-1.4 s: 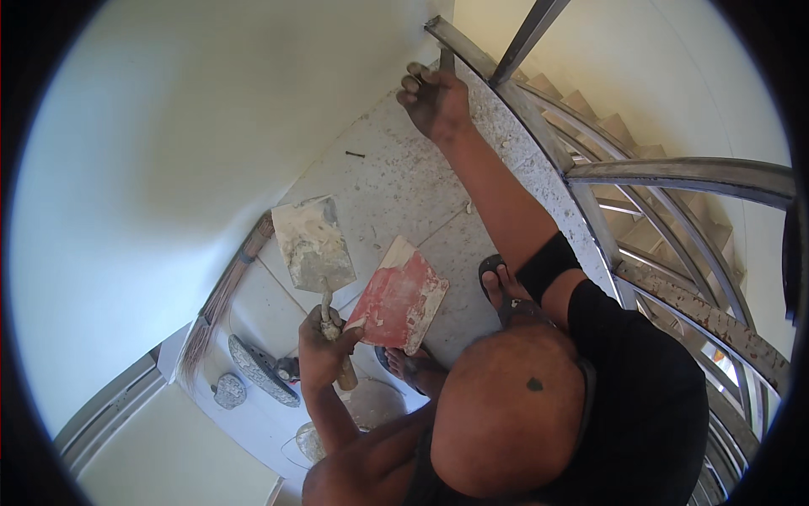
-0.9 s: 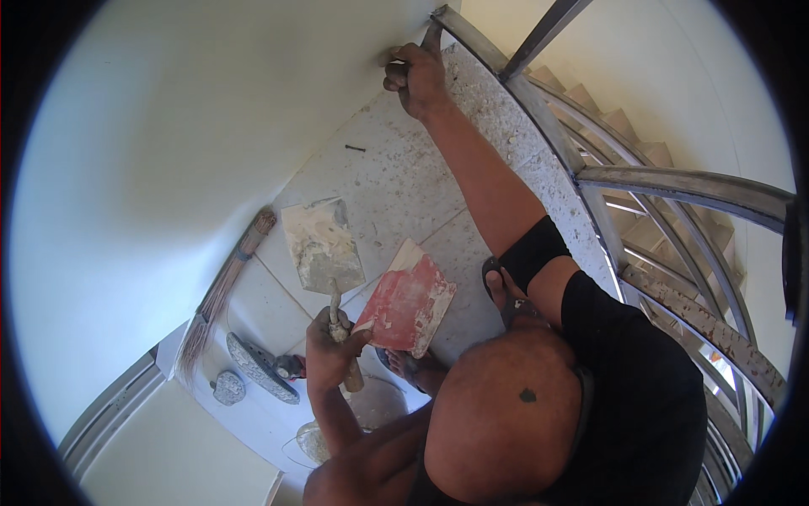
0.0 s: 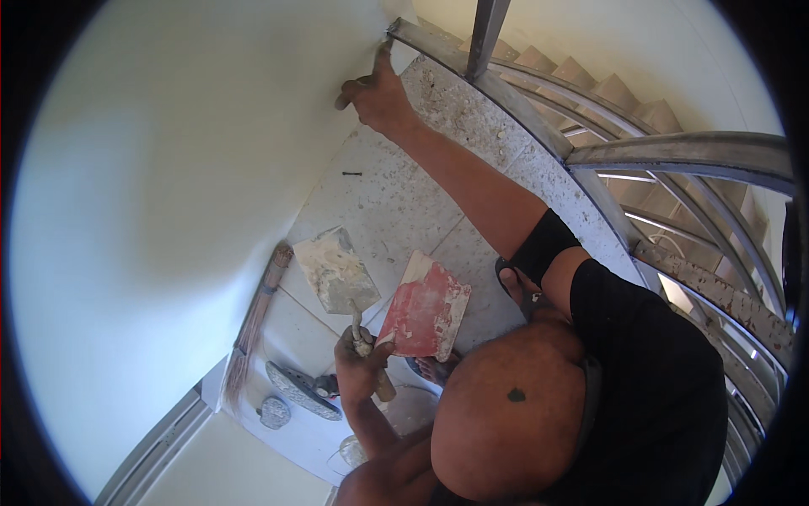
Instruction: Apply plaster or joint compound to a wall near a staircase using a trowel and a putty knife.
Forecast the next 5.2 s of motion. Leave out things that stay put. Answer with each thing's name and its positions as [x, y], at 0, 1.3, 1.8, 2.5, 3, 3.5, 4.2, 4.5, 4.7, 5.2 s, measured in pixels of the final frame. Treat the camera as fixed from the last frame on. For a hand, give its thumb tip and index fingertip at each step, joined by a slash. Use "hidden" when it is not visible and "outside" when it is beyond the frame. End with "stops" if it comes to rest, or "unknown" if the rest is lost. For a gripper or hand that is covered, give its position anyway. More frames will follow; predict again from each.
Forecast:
metal trowel with wooden handle: [344, 286] [348, 287] [345, 276] [357, 270] [363, 263] [344, 272] [345, 282] [335, 287] [304, 279] [293, 272]
red plastic putty scraper: [425, 309] [427, 310] [421, 326] [442, 335] [422, 326] [416, 314] [417, 318] [412, 319] [398, 298] [404, 170]
left hand: [391, 343]/[370, 342] [393, 344]/[373, 341] [382, 352]/[360, 344] [391, 355]/[370, 340] [389, 347]/[370, 339] [384, 345]/[362, 342] [387, 349]/[365, 346] [383, 347]/[361, 345] [370, 333]/[346, 331] [361, 327]/[341, 325]
right hand: [345, 86]/[391, 44] [354, 98]/[386, 50] [381, 173]/[340, 152] [400, 191]/[349, 174] [388, 220]/[331, 205] [415, 113]/[403, 84] [364, 83]/[387, 43] [375, 110]/[386, 71] [421, 144]/[425, 131] [427, 183]/[422, 158]

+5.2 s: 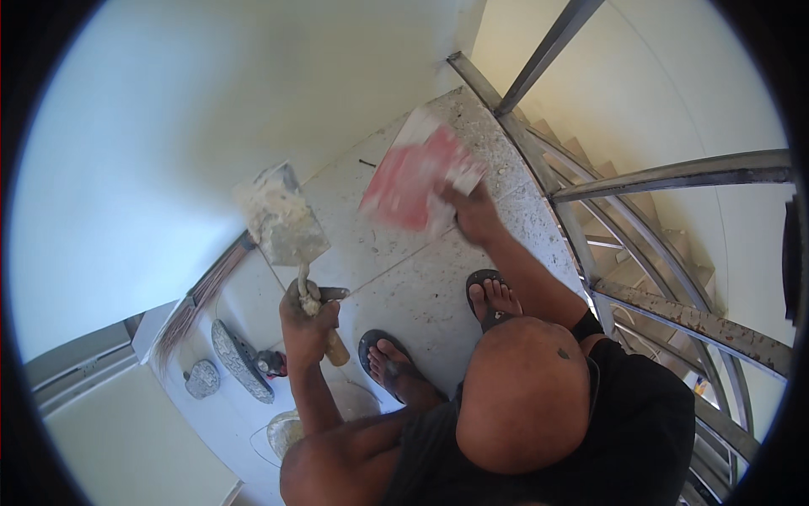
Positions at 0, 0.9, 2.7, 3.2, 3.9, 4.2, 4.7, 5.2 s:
metal trowel with wooden handle: [289, 229] [284, 245] [285, 251] [286, 248] [289, 250] [298, 247] [293, 252] [298, 246]
red plastic putty scraper: [418, 175] [399, 142] [435, 89] [436, 101] [428, 107] [437, 118] [418, 95] [429, 171]
left hand: [336, 303]/[317, 294] [331, 311]/[313, 305] [334, 319]/[315, 313] [335, 317]/[315, 310] [338, 318]/[319, 312] stops
right hand: [434, 192]/[436, 170] [408, 158]/[407, 139] [452, 89]/[454, 78] [458, 104]/[464, 99] [454, 98]/[460, 92] [459, 113]/[454, 109] [437, 91]/[438, 86] [442, 166]/[445, 162]

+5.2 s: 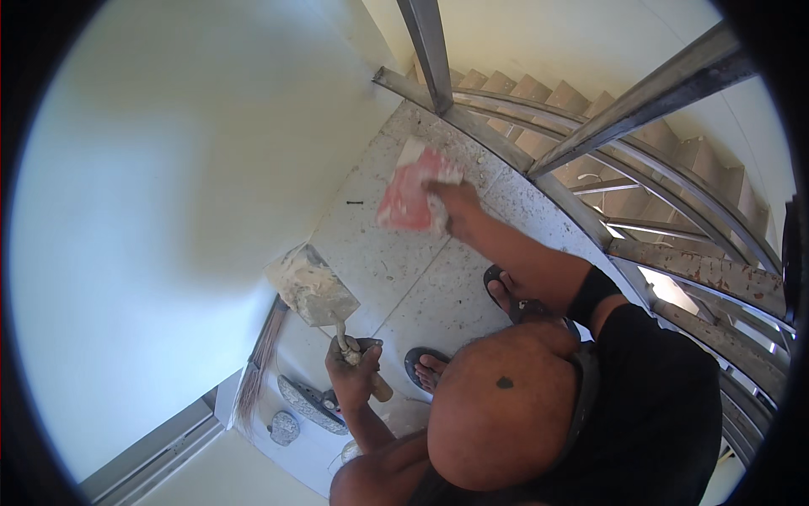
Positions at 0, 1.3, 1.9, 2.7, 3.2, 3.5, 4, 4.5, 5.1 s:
metal trowel with wooden handle: [321, 297] [307, 287] [373, 299] [301, 334] [334, 304] [337, 313] [305, 307] [312, 270] [310, 245]
red plastic putty scraper: [418, 188] [421, 169] [390, 211] [413, 259] [398, 113] [384, 105] [386, 207] [480, 189] [464, 155]
left hand: [377, 347]/[358, 345] [349, 339]/[341, 340] [389, 371]/[380, 368] [349, 387]/[347, 377] [370, 354]/[363, 357] [374, 359]/[366, 363] [358, 344]/[350, 349] [358, 322]/[349, 326] [341, 300]/[336, 313]
right hand: [427, 181]/[431, 174] [449, 188]/[440, 174] [433, 213]/[416, 201] [417, 246]/[400, 231] [400, 122]/[409, 105] [392, 99]/[402, 87] [401, 213]/[398, 200] [504, 201]/[492, 178] [526, 192]/[523, 150]

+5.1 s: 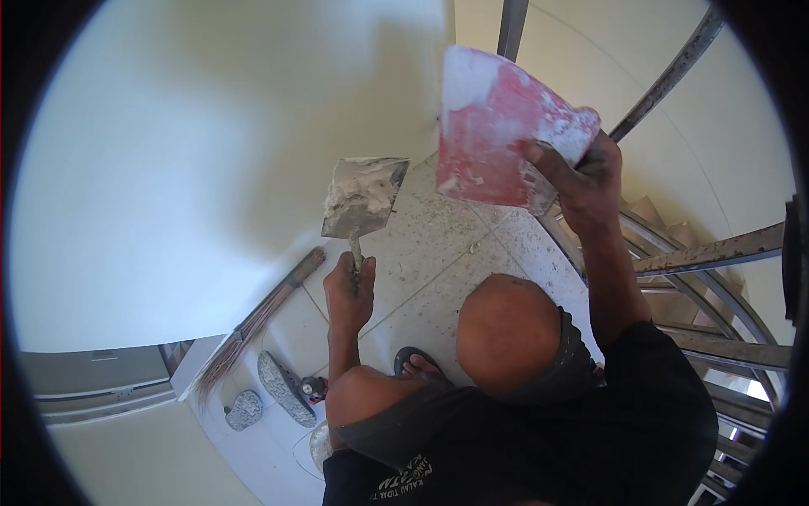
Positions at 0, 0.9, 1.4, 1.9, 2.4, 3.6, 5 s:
metal trowel with wooden handle: [362, 209] [340, 214] [341, 211] [288, 279] [294, 293] [304, 289] [303, 299]
red plastic putty scraper: [506, 132] [513, 195] [620, 174] [489, 92] [470, 93] [478, 116] [470, 121]
left hand: [371, 260]/[361, 273] [378, 265]/[367, 271] [372, 263]/[360, 270] [326, 321]/[319, 325] [333, 328]/[327, 334] [343, 325]/[332, 335] [346, 334]/[334, 344]
right hand: [530, 150]/[531, 135] [523, 220]/[533, 204] [625, 192]/[638, 186] [509, 81]/[505, 74] [481, 87]/[478, 80] [489, 116]/[490, 110] [493, 121]/[484, 113]

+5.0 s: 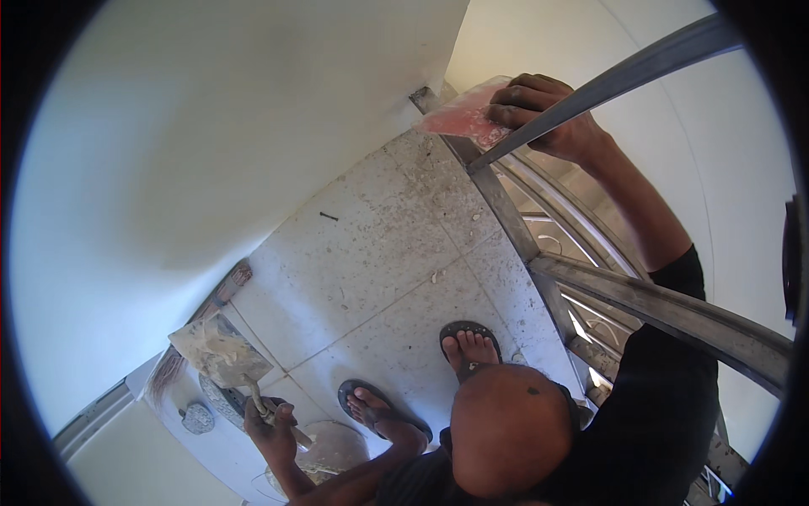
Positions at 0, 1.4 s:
red plastic putty scraper: [470, 114] [496, 100]
right hand: [507, 122]/[498, 108] [529, 111]/[525, 102]

